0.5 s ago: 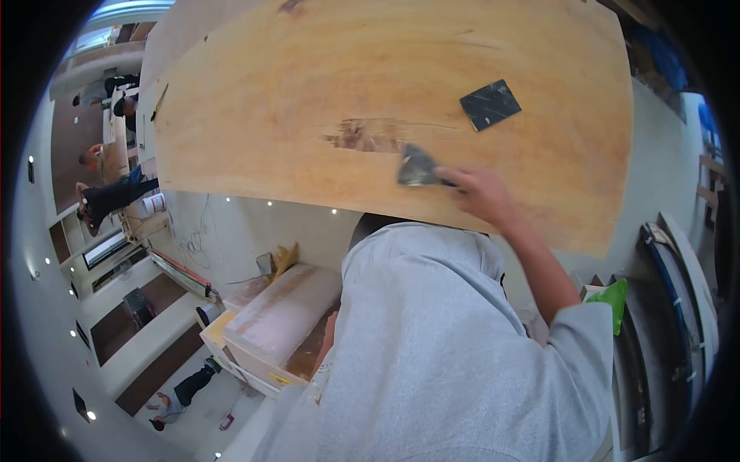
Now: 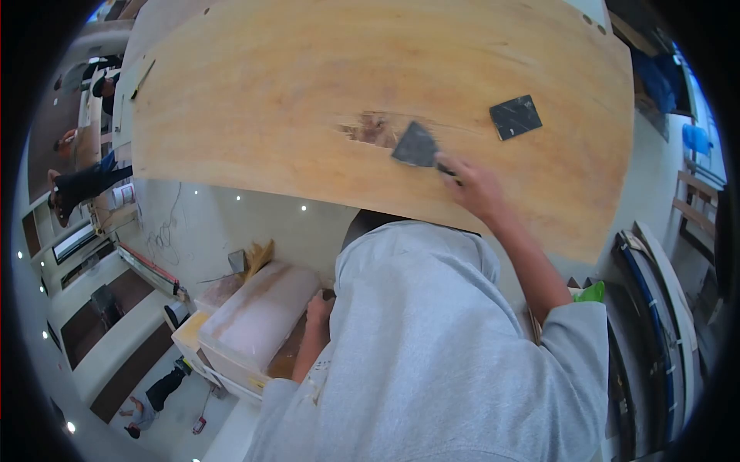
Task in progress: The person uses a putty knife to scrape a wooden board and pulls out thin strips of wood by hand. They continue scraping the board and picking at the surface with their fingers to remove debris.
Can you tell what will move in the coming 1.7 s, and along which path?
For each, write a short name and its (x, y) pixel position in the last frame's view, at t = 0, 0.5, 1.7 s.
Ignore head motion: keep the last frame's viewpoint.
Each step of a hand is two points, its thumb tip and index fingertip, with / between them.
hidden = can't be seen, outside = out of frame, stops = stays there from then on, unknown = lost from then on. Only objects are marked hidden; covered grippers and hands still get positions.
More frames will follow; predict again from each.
putty knife with wide metal blade: (423, 151) (393, 125) (296, 126)
left hand: (334, 296)/(325, 294) (306, 247)/(304, 240) (297, 229)/(300, 227)
right hand: (442, 180)/(435, 162) (416, 144)/(406, 126) (317, 156)/(314, 139)

